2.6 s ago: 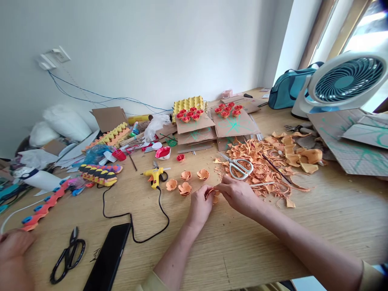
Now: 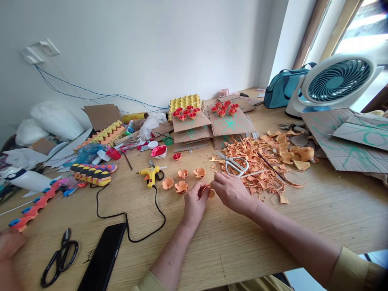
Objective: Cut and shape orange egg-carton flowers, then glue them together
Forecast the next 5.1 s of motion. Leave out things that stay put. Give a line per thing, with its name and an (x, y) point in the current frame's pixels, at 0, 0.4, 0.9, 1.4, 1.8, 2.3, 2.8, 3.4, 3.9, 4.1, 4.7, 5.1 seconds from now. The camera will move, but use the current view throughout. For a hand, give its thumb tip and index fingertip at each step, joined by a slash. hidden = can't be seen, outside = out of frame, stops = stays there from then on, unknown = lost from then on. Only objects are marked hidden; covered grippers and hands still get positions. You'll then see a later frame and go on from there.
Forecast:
left hand: (209, 188)/(210, 189) (209, 187)/(209, 188) (209, 186)/(208, 188) (210, 187)/(208, 189) (210, 187)/(211, 185) (210, 190)/(213, 184) (204, 190)/(208, 177) (208, 191)/(211, 181) (210, 189)/(211, 187) stops

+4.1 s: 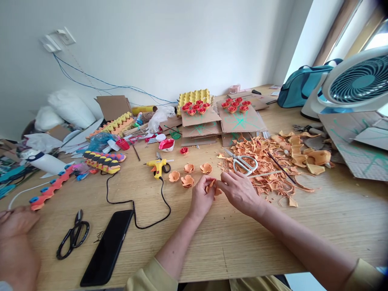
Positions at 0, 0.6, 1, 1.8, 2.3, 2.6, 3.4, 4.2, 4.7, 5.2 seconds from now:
left hand: (217, 183)/(216, 183) (217, 183)/(215, 185) (215, 182)/(215, 183) (217, 182)/(216, 184) (217, 183)/(216, 184) (215, 183)/(215, 183) (215, 181)/(214, 182) (217, 181)/(213, 182) (215, 182)/(214, 173) (218, 189)/(219, 177)

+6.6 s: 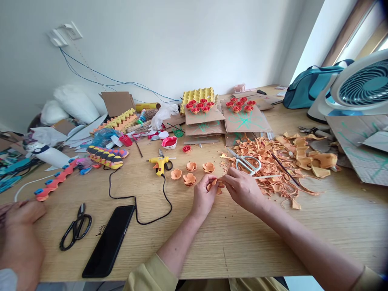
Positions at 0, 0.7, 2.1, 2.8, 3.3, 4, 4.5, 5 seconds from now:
left hand: (221, 180)/(218, 182) (218, 179)/(217, 181) (219, 179)/(215, 180) (218, 185)/(219, 172) (214, 185)/(218, 174) (217, 182)/(218, 181) (219, 178)/(215, 182) (219, 179)/(215, 182)

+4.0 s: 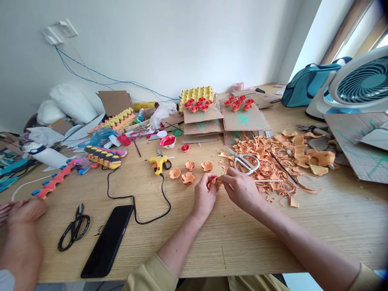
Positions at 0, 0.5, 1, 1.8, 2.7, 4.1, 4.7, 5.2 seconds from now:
orange egg-carton flower: (214, 184) (213, 184) (214, 185) (213, 184) (213, 184) (213, 184) (213, 187) (206, 186)
left hand: (216, 181)/(217, 180) (218, 177)/(214, 181) (218, 178)/(214, 181) (218, 179)/(216, 181) (216, 180)/(216, 181) (217, 178)/(213, 180) (215, 180)/(213, 184) (208, 180)/(210, 181)

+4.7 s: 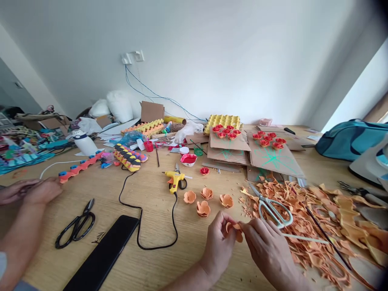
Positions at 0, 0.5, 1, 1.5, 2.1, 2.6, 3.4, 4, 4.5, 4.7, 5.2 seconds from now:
orange egg-carton flower: (235, 230) (226, 228) (226, 228) (223, 223) (225, 219) (225, 224) (227, 226) (232, 229) (238, 231) (214, 204) (222, 215)
thin pale wooden stick: (282, 235) (281, 239) hidden hidden (360, 230) (368, 228) hidden hidden hidden (343, 233) (343, 233)
dark paintbrush with red tip: (330, 241) (330, 241) (330, 241) (330, 241) (330, 241) (330, 241) (325, 220) (333, 212) (317, 206) (302, 225) (297, 226)
left hand: (239, 223)/(234, 227) (228, 219)/(230, 221) (230, 219)/(229, 216) (228, 216)/(228, 215) (238, 227)/(229, 210) (233, 230)/(231, 214) (233, 232)/(234, 216) (237, 239)/(239, 222) (241, 240)/(242, 223) (222, 212)/(218, 197) (228, 219)/(225, 202)
right hand: (245, 231)/(241, 233) (253, 228)/(248, 224) unknown

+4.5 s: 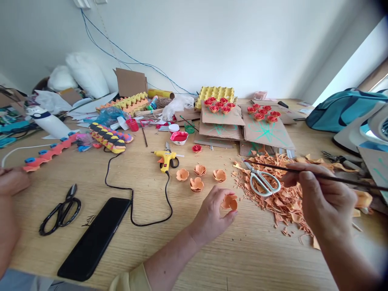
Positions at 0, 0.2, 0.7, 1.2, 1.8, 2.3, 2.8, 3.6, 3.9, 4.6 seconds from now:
orange egg-carton flower: (230, 202) (207, 180) (215, 189) (225, 201) (227, 203) (224, 202) (224, 202) (222, 199) stops
dark paintbrush with red tip: (315, 175) (294, 193) (282, 188) (273, 186) (275, 203) (264, 203) (286, 184) (293, 190) stops
yellow hot glue gun: (166, 158) (166, 158) (166, 158) (166, 158) (166, 158) (166, 158) (166, 158) (166, 158) (165, 158) (212, 154)
left hand: (233, 209)/(235, 195) (215, 187)/(212, 173) (221, 193)/(218, 177) (229, 204)/(229, 188) (233, 209)/(230, 192) (229, 210)/(229, 195) (231, 213)/(230, 196) (168, 168)/(162, 169) (167, 168)/(164, 172) (204, 177)/(201, 179)
right hand: (299, 173)/(289, 167) (276, 179)/(272, 179) (275, 186)/(269, 172) (265, 189)/(257, 180) (254, 193)/(251, 190) (250, 196)/(244, 190) (283, 181)/(275, 171) (292, 178)/(286, 175) (293, 177)/(288, 175) (251, 192)/(242, 183)

